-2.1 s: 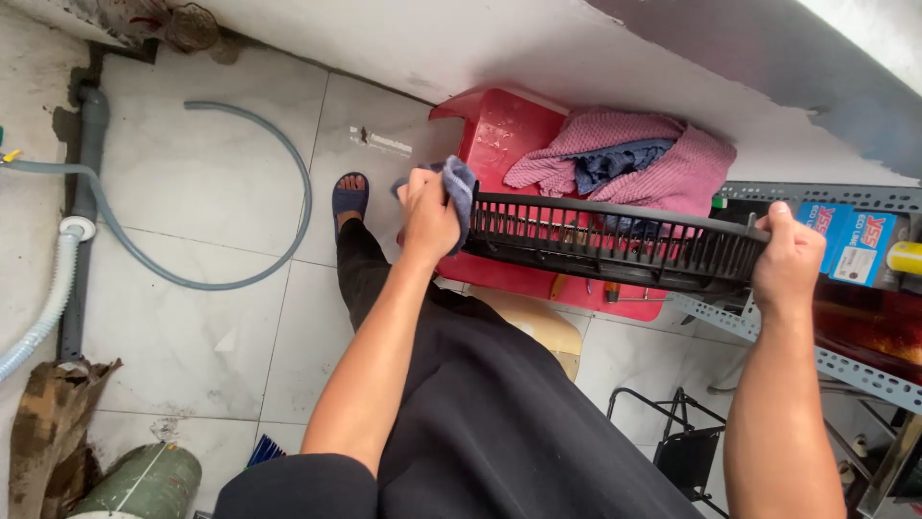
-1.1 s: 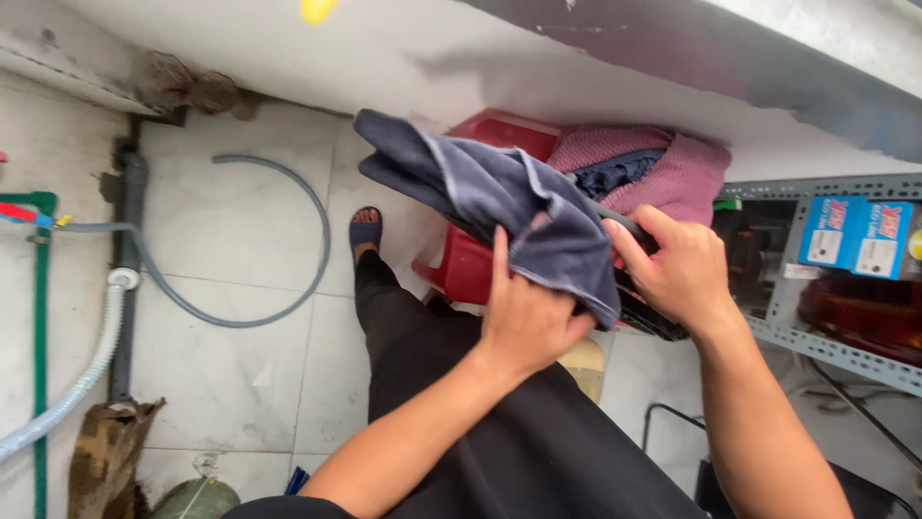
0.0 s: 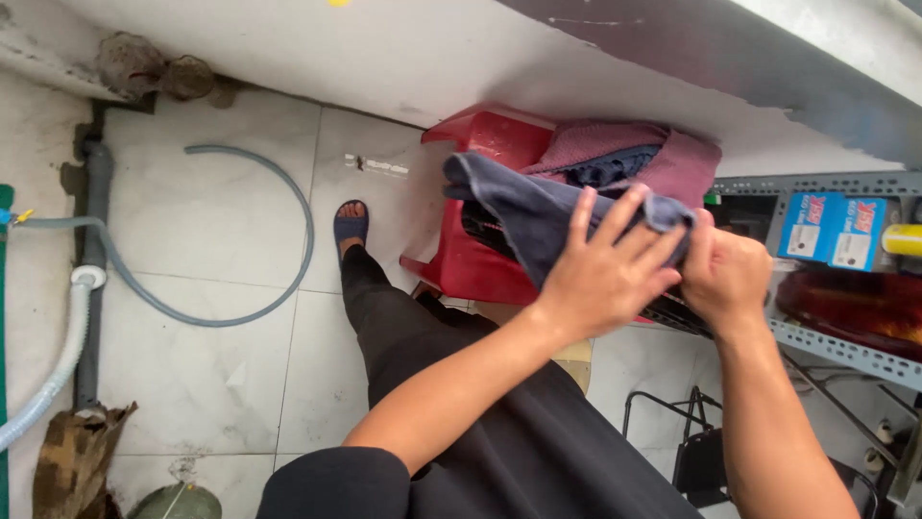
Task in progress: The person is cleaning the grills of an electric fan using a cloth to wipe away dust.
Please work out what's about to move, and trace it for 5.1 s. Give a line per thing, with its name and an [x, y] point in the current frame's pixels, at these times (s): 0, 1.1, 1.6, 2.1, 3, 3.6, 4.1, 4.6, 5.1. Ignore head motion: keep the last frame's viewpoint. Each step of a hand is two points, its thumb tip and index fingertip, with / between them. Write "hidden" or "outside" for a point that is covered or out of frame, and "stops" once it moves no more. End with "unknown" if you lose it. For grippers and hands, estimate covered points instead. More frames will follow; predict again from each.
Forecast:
black round fan grille: [591, 267] [606, 262] [632, 262] [620, 255] [666, 288] [821, 348] [702, 354] [649, 356] [688, 342]
blue-grey cloth with light stitched edge: [547, 216] [435, 205] [541, 198] [541, 200] [500, 172] [679, 309] [611, 291] [547, 239] [508, 144]
left hand: [678, 277]/[681, 228] [482, 146]/[469, 206] [649, 212]/[664, 170] [559, 185]/[558, 147] [517, 167]/[506, 190] [693, 267]/[663, 342] [680, 273]/[622, 283] [542, 209]/[570, 166] [461, 103]/[468, 97]
right hand: [702, 216]/[703, 266] [751, 201]/[723, 231] [661, 202]/[685, 199] [732, 200]/[754, 253] [850, 290]/[827, 320] [853, 370]/[886, 336] [760, 305]/[742, 320] [759, 342]/[796, 399] [870, 370]/[870, 397]

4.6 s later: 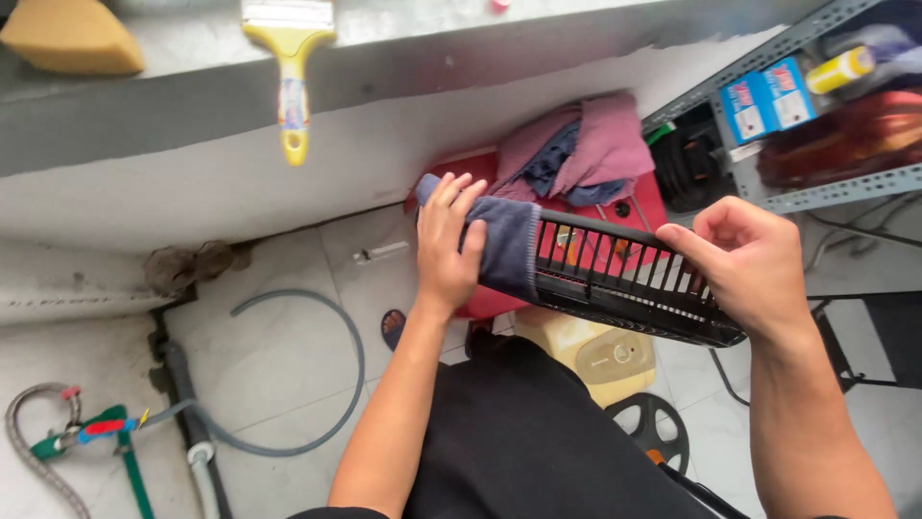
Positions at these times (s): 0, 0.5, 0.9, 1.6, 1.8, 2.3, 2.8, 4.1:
black round fan grille: [598, 277] [638, 255] [665, 229] [599, 249] [589, 215] [574, 203] [560, 191] [639, 157]
blue-grey cloth with light stitched edge: [493, 238] [443, 192] [499, 225] [516, 242] [517, 295] [491, 296] [538, 200] [441, 303]
left hand: [477, 221]/[482, 186] [398, 185]/[402, 177] [506, 246]/[485, 227] [539, 263]/[536, 251] [490, 284]/[484, 282] [533, 270]/[502, 243] [585, 218]/[573, 204] [468, 298]/[462, 274]
right hand: [657, 229]/[699, 253] [764, 206]/[778, 224] [724, 215]/[728, 207] [606, 205]/[614, 212] [624, 177]/[631, 190] [630, 161]/[640, 175] [617, 153]/[626, 177] [848, 102]/[815, 154]

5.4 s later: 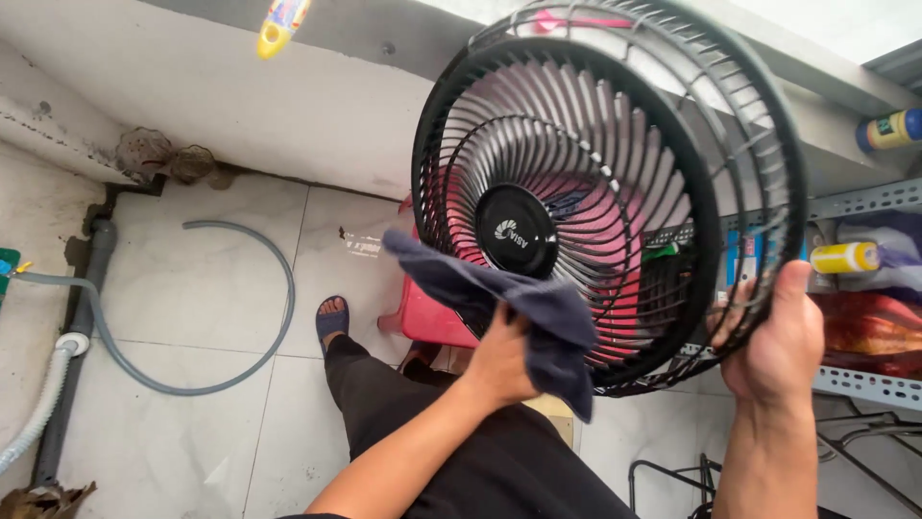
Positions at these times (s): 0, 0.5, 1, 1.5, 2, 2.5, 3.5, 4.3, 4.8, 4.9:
black round fan grille: [583, 202] [620, 187] [641, 242] [624, 239] [708, 275] outside [854, 307] [776, 309] [774, 316] [781, 306]
blue-grey cloth with light stitched edge: [519, 310] [574, 271] [554, 146] [573, 159] [474, 178] [546, 320] [641, 317] [645, 285] [561, 314] [587, 343]
left hand: [564, 356]/[574, 337] [639, 329]/[635, 293] [658, 285]/[661, 234] [663, 276]/[664, 222] [554, 274]/[577, 229] [607, 489]/[651, 436] [644, 372]/[653, 331] [660, 314]/[682, 288] [622, 395]/[638, 383] [625, 420]/[639, 407]
right hand: [808, 266]/[741, 306] [818, 280]/[755, 301] [781, 294]/[735, 340] [783, 301]/[724, 331] outside outside outside outside outside outside

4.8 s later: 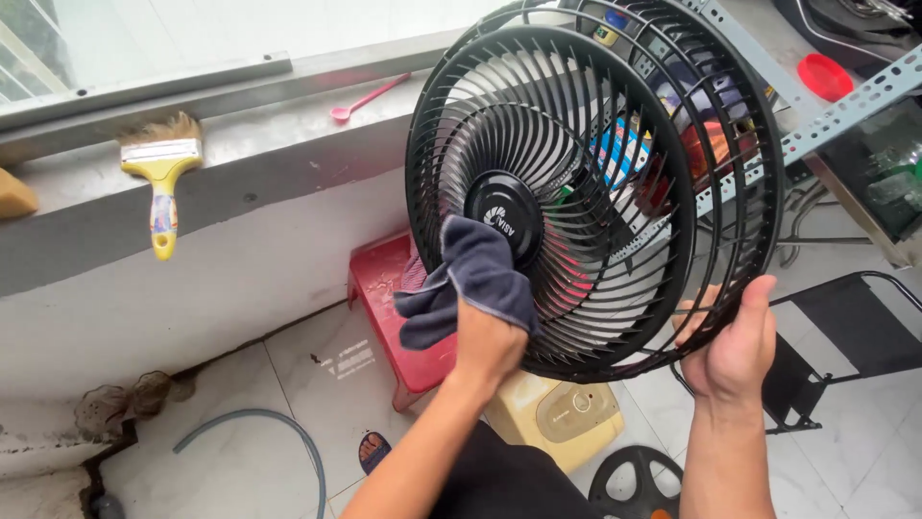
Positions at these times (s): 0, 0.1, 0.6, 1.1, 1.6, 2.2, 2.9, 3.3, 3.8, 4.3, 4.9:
black round fan grille: [576, 195] [574, 187] [525, 230] [533, 234] [552, 224] [664, 127] [619, 163] [556, 200] [553, 202] [531, 243] [461, 272]
blue-grey cloth with light stitched edge: [468, 281] [497, 287] [495, 227] [494, 244] [383, 235] [485, 271] [556, 265] [550, 197] [522, 196] [511, 256] [452, 310]
left hand: [535, 301]/[540, 287] [549, 314]/[552, 300] [536, 264]/[536, 255] [510, 249]/[506, 246] [436, 227]/[434, 230] [529, 296]/[521, 302] [597, 298]/[598, 281] [600, 218]/[604, 194] [569, 214]/[568, 199] [550, 284]/[557, 269] [485, 315]/[487, 305]
right hand: [774, 282]/[709, 327] [765, 279]/[708, 311] [697, 284]/[653, 310] [702, 279]/[656, 305] [770, 273]/[710, 310] [860, 249]/[796, 180] [799, 288]/[738, 314] [733, 291]/[674, 333] [717, 276]/[658, 317] [649, 266]/[627, 302] [510, 266]/[505, 291]

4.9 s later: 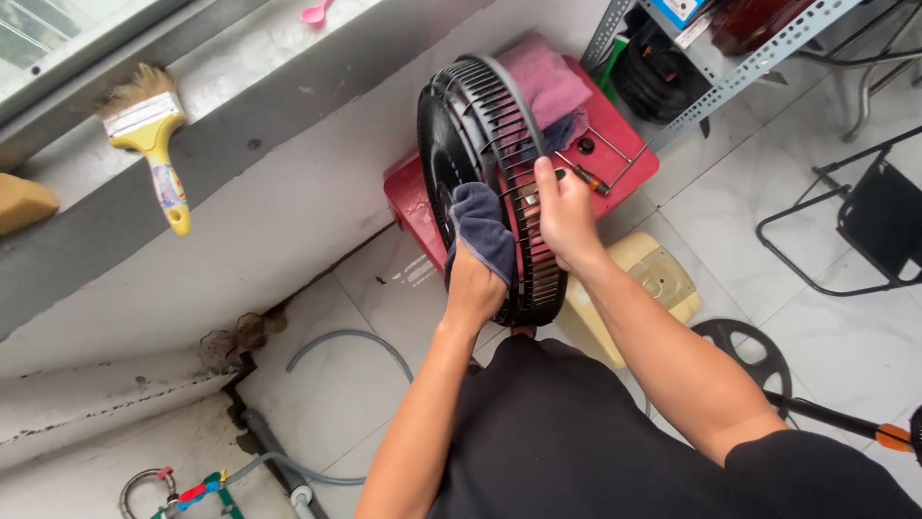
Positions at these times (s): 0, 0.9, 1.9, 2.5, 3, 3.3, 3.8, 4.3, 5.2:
black round fan grille: [490, 180] [463, 169] [525, 149] [548, 175] [541, 185] [530, 186] [525, 189] [521, 184] [517, 178]
blue-grey cloth with light stitched edge: [481, 231] [413, 226] [516, 209] [501, 224] [563, 208] [536, 208] [532, 197] [515, 184] [495, 194]
left hand: [519, 230]/[520, 218] [455, 254]/[445, 230] [532, 219]/[519, 198] [537, 216]/[495, 218] [587, 239]/[577, 223] [556, 218]/[537, 203] [546, 171]/[534, 158] [532, 159]/[527, 148] [514, 179]/[517, 171]
right hand: [546, 162]/[544, 192] [446, 227]/[421, 219] [592, 143]/[580, 140] [666, 138]/[667, 178] [654, 149]/[657, 184] [646, 162]/[641, 197] [643, 165]/[640, 199] [641, 158]/[636, 194] [631, 152]/[626, 185]

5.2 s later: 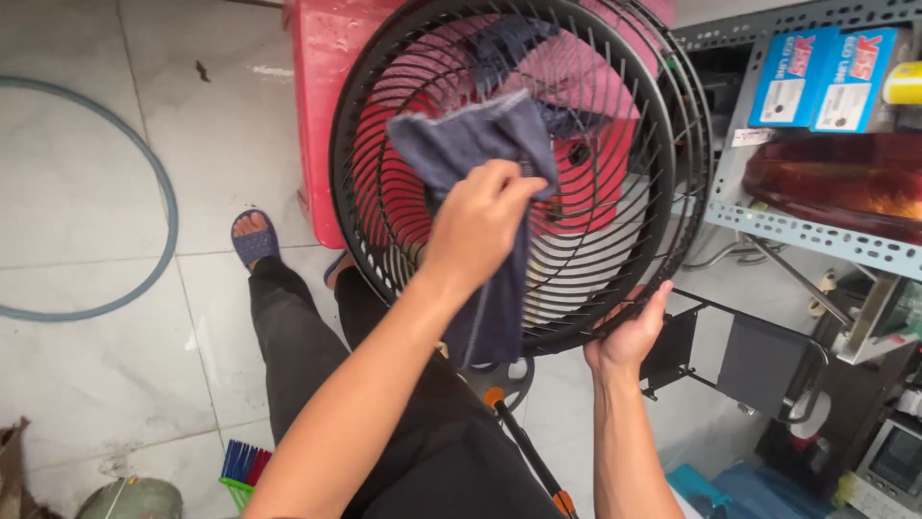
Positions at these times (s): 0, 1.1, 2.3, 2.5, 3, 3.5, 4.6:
black round fan grille: [516, 170] [514, 175] [512, 187] [520, 180] [528, 188] [554, 187] [546, 187]
blue-grey cloth with light stitched edge: [483, 187] [430, 165] [409, 180] [409, 185] [436, 153] [477, 128] [501, 238]
left hand: [527, 195]/[540, 186] [495, 184]/[518, 153] [504, 119]/[505, 116] [501, 167]/[503, 157] [535, 205]/[542, 172] [565, 196]/[582, 155] [572, 314]/[591, 310]
right hand: [672, 283]/[630, 312] [665, 280]/[625, 311] [667, 298]/[624, 323] [676, 291]/[637, 324] [684, 289]/[641, 321] [711, 297]/[662, 289] [708, 280]/[668, 323]

